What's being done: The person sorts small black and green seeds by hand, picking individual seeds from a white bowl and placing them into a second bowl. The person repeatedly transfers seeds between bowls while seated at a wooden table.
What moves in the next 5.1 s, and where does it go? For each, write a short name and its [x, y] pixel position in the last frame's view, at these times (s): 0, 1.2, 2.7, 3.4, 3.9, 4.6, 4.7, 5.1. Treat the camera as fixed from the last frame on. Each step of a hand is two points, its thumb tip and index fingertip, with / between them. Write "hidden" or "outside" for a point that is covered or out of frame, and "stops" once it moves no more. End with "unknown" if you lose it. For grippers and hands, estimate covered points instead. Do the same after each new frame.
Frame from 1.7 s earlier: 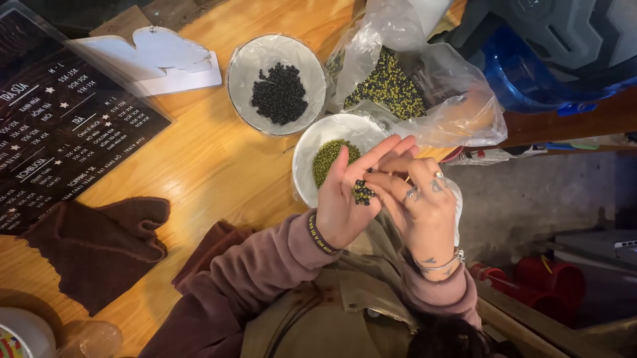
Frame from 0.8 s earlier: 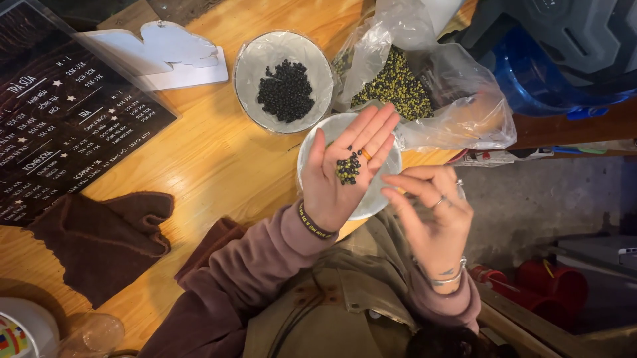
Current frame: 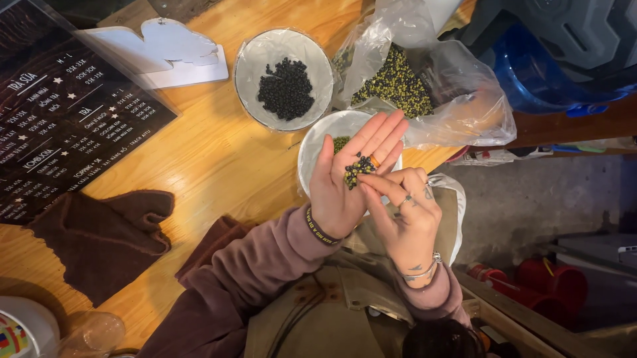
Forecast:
handful of black and green seeds: [357, 170] [365, 176] [352, 238] [335, 189] [363, 166] [373, 173] stops
left hand: [330, 135]/[385, 114] [337, 141]/[393, 123] [335, 209]/[377, 198] [309, 164]/[353, 142] [341, 128]/[392, 108] [351, 138]/[403, 119] stops
right hand: [366, 183]/[363, 176] [364, 186]/[367, 188] [351, 252]/[351, 247] [382, 215]/[381, 213] [392, 185]/[398, 178] [372, 191]/[379, 179] [373, 191]/[377, 180] [373, 191]/[376, 184]

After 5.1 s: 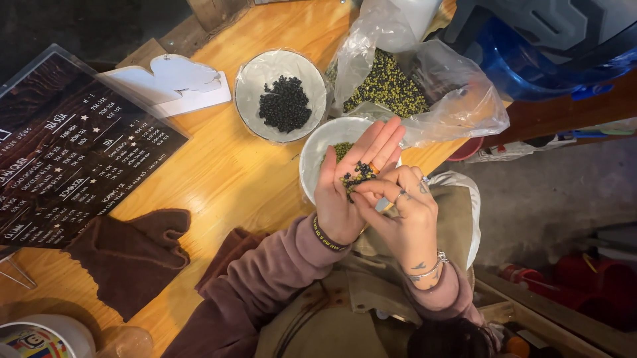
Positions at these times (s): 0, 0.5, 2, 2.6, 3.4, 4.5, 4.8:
right hand: [358, 193]/[359, 186] [364, 192]/[362, 186] [370, 179]/[376, 171] [375, 182]/[375, 176] [378, 177]/[379, 170] [359, 187]/[363, 182] [374, 180]/[371, 177]

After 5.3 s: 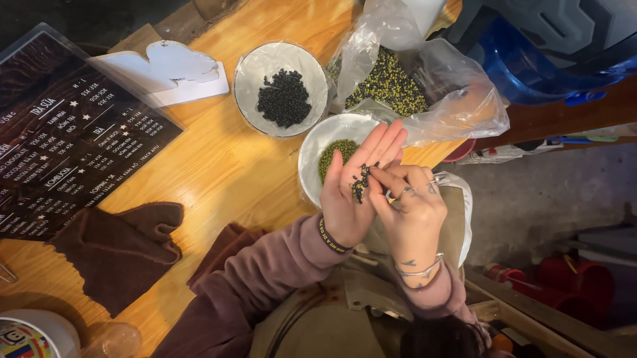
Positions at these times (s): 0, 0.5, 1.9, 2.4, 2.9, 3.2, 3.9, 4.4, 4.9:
handful of black and green seeds: [360, 184] [354, 175] [357, 181] [349, 173] [351, 174] [350, 172] [353, 170] [353, 168] [341, 163]
left hand: [335, 152]/[384, 124] [328, 143]/[376, 117] [332, 146]/[384, 122] [322, 137]/[371, 112] [325, 140]/[373, 116] [324, 139]/[372, 114] [327, 141]/[375, 117] [325, 141]/[374, 116] [310, 132]/[360, 104]
right hand: [378, 177]/[374, 170] [377, 174]/[372, 165] [376, 166]/[374, 168] [382, 181]/[387, 179] [359, 189]/[357, 182] [359, 185]/[358, 184] [354, 188]/[344, 183] [353, 190]/[352, 185] [359, 188]/[359, 181]

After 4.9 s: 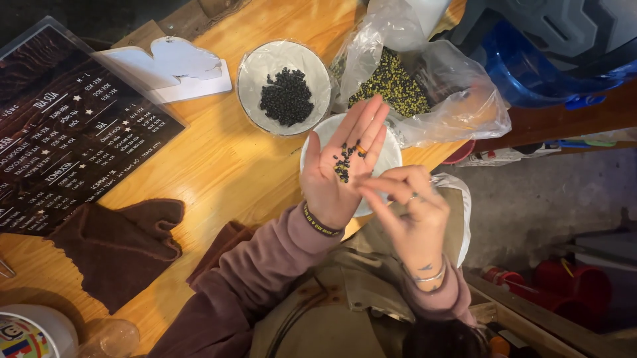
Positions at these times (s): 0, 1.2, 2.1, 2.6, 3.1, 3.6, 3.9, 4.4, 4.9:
handful of black and green seeds: [344, 162] [358, 174] [362, 179] [362, 181] [362, 179] [346, 166] [345, 170] [358, 178] [365, 187]
left hand: [314, 131]/[365, 103] [333, 138]/[386, 117] [338, 140]/[391, 123] [340, 142]/[393, 125] [338, 141]/[391, 123] [318, 130]/[366, 104] [319, 130]/[371, 103] [333, 138]/[387, 118] [343, 144]/[396, 126]
right hand: [363, 187]/[363, 179] [382, 173]/[377, 165] [389, 168]/[387, 161] [383, 170]/[375, 164] [375, 176]/[384, 177] [389, 180]/[390, 161] [371, 180]/[357, 155] [371, 177]/[363, 168] [376, 184]/[374, 175]

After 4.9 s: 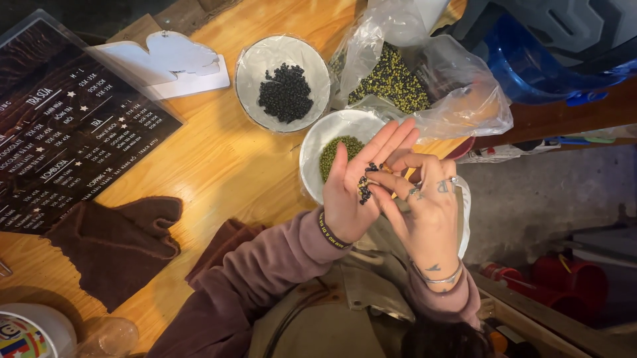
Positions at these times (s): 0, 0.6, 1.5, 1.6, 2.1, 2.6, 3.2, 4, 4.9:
handful of black and green seeds: [365, 185] [363, 181] [364, 184] [364, 184] [349, 171] [340, 165] [350, 168] [363, 186] [278, 110]
left hand: [343, 142]/[397, 124] [333, 137]/[396, 116] [337, 139]/[395, 122] [338, 140]/[396, 121] [321, 128]/[377, 103] [307, 122]/[363, 94] [316, 132]/[371, 103] [343, 138]/[404, 128] [236, 88]/[273, 48]
right hand: [376, 182]/[374, 173] [384, 181]/[385, 179] [369, 184]/[368, 177] [368, 183]/[369, 178] [381, 175]/[381, 171] [345, 197]/[339, 189] [345, 186]/[350, 181] [371, 183]/[357, 178] [359, 183]/[349, 173]

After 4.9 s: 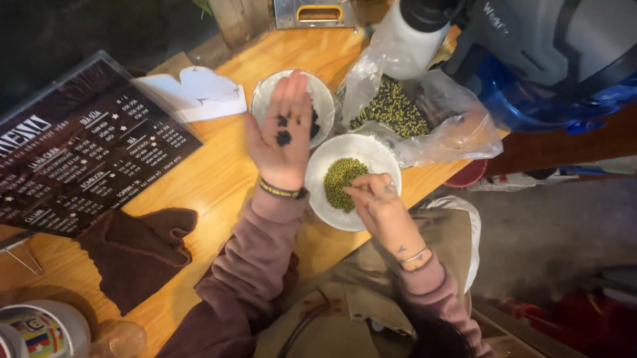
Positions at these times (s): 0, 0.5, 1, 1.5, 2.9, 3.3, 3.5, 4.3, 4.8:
white bowl of black seeds: [293, 108] [293, 108] [290, 111] [274, 132] stops
white bowl of green seeds: [353, 182] [353, 182] [351, 180] [339, 202] [340, 201] [340, 201] [340, 201] [344, 207] [349, 190]
handful of black and green seeds: hidden hidden hidden hidden hidden hidden hidden [323, 182] [344, 189]
left hand: [247, 113]/[281, 78] [275, 90]/[279, 58] [308, 153]/[305, 150] [298, 169]/[294, 162] [323, 140]/[357, 130] [352, 163]/[384, 167] [366, 171]/[405, 173] [323, 146]/[362, 138] [348, 156]/[386, 149]
right hand: [356, 199]/[347, 189] [355, 195]/[347, 182] [331, 225]/[340, 226] [333, 229]/[339, 204] [393, 112]/[391, 101] [366, 177]/[358, 169] [366, 202]/[351, 199] [377, 200]/[391, 223] [393, 185]/[393, 190]

